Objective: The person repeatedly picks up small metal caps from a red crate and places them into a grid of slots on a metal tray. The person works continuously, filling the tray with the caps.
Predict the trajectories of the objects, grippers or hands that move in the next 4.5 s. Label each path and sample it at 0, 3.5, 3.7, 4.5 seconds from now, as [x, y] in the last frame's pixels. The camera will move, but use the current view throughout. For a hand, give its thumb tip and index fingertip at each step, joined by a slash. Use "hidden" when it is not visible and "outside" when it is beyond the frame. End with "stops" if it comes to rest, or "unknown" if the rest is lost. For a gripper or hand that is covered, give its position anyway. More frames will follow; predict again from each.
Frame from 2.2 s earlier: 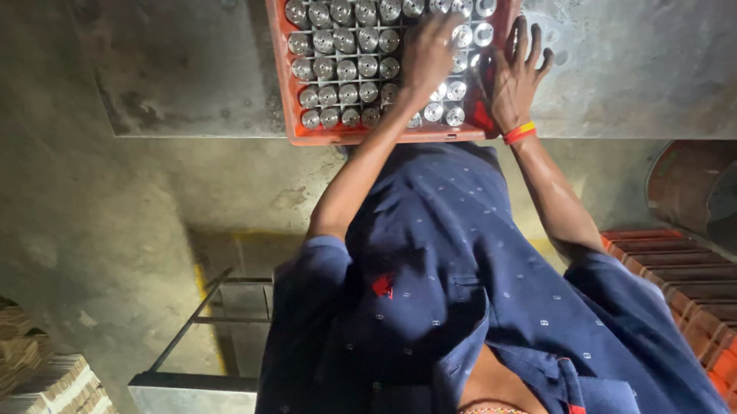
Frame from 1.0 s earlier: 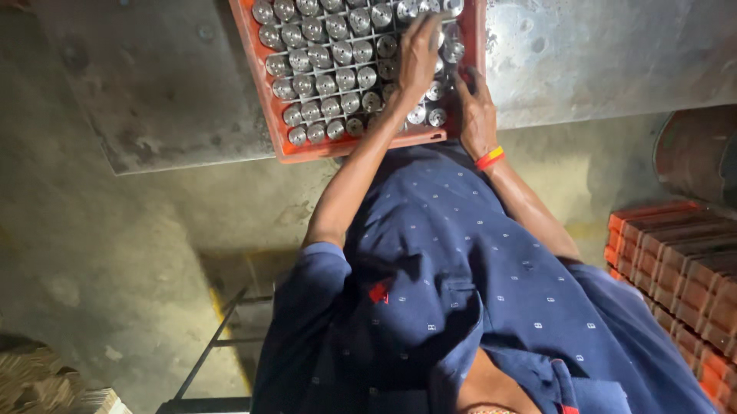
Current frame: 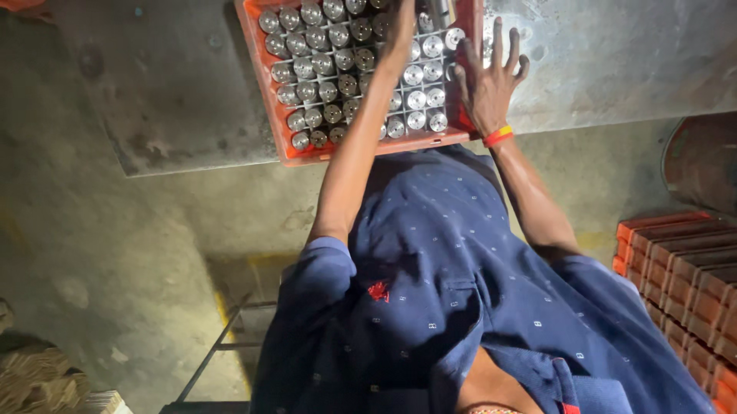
left hand: outside [324, 84]/[312, 83] [316, 75]/[300, 71] [329, 109]/[342, 88]

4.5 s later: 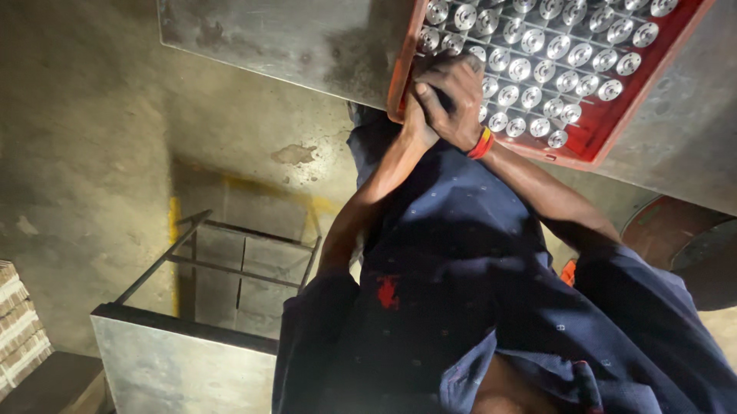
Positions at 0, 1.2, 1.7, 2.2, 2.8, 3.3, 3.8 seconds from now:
handful of small metal caps: [433, 90] [386, 96] [393, 93] [393, 91] [393, 103] [416, 93] [403, 84]
left hand: [417, 68]/[441, 51] [363, 74]/[379, 70] [372, 71]/[391, 67] [379, 69]/[396, 59] [379, 78]/[396, 66] [404, 61]/[418, 55] [396, 58]/[402, 53]
right hand: [419, 82]/[421, 76] [425, 90]/[424, 85] [447, 75]/[447, 67] [438, 66]/[441, 57] [421, 91]/[428, 81] [444, 60]/[447, 52] [444, 32]/[455, 22]

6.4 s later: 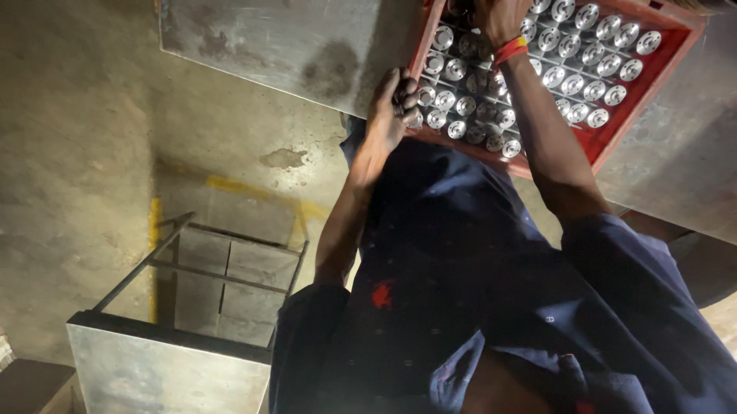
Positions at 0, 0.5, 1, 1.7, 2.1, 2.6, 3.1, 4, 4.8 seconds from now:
handful of small metal caps: [402, 100] [422, 112] [399, 125] [419, 129] [412, 131] [431, 147] [427, 138] [437, 137] [442, 138]
left hand: [393, 70]/[406, 74] [428, 103]/[426, 78] [394, 101]/[405, 102] [420, 104]/[427, 111] [412, 105]/[419, 115] [441, 120]/[447, 136] [434, 115]/[449, 111] [452, 123]/[455, 123] [445, 117]/[457, 121]

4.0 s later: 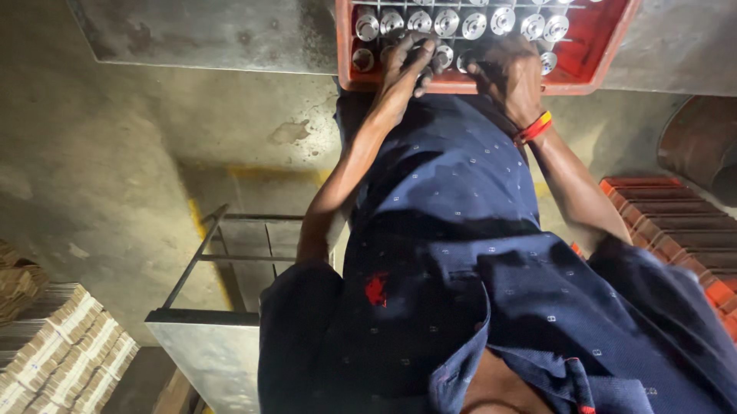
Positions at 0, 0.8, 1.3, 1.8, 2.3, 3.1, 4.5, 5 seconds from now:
handful of small metal caps: [419, 69] [426, 68] [459, 74] [438, 66] [482, 81] [441, 72] [409, 54] [399, 58]
left hand: [431, 46]/[437, 46] [422, 42]/[439, 42] [470, 55]/[472, 37] [436, 37]/[451, 50] [492, 59]/[498, 28] [446, 44]/[451, 43] [413, 44]/[414, 24] [390, 33]/[406, 41]
right hand: [471, 69]/[483, 62] [495, 65]/[502, 58] [476, 74]/[479, 46] [514, 62]/[526, 55] [504, 62]/[497, 58] [536, 59]/[550, 53] [423, 49]/[421, 40] [464, 12]/outside

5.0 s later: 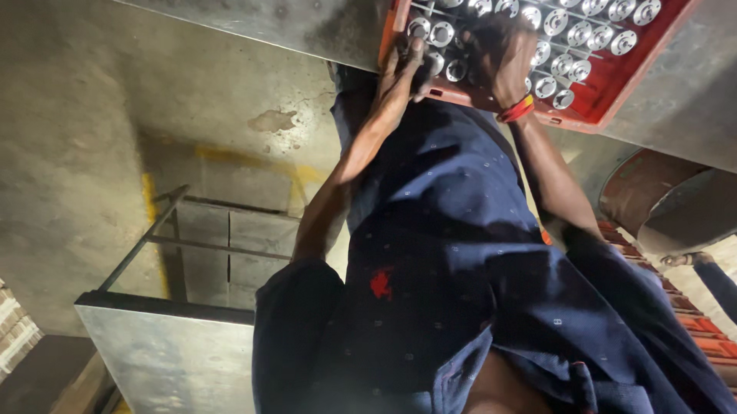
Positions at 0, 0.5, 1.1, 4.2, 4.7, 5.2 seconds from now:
handful of small metal caps: [419, 69] [437, 89] [430, 75] hidden hidden hidden
left hand: [417, 43]/[429, 54] [442, 67]/[451, 57] [425, 54]/[440, 48] outside outside [417, 40]/[426, 28]
right hand: [482, 41]/[507, 18] [458, 78]/[462, 67] [488, 53]/[505, 37] unknown

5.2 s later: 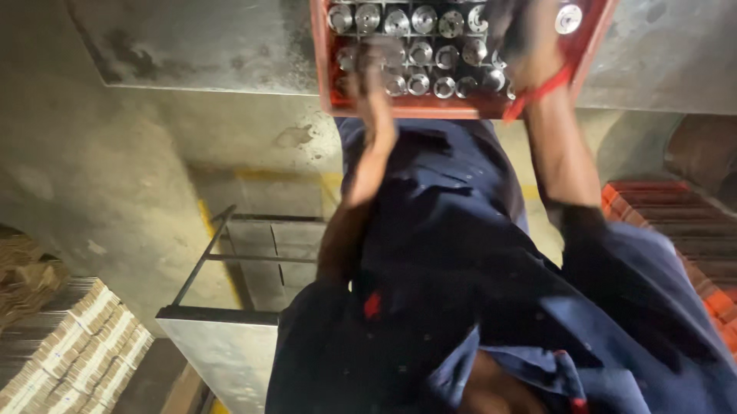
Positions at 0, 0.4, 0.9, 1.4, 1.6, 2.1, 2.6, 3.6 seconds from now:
handful of small metal caps: hidden [429, 80] [435, 70] [411, 70] [431, 68] [448, 78] [425, 75] [455, 87]
left hand: [372, 53]/[381, 38] [422, 52]/[448, 41] [424, 47]/[444, 44] [395, 43]/[414, 54] [425, 42]/[437, 51] [444, 47]/[454, 65] [418, 46]/[429, 60] [465, 55]/[465, 65]

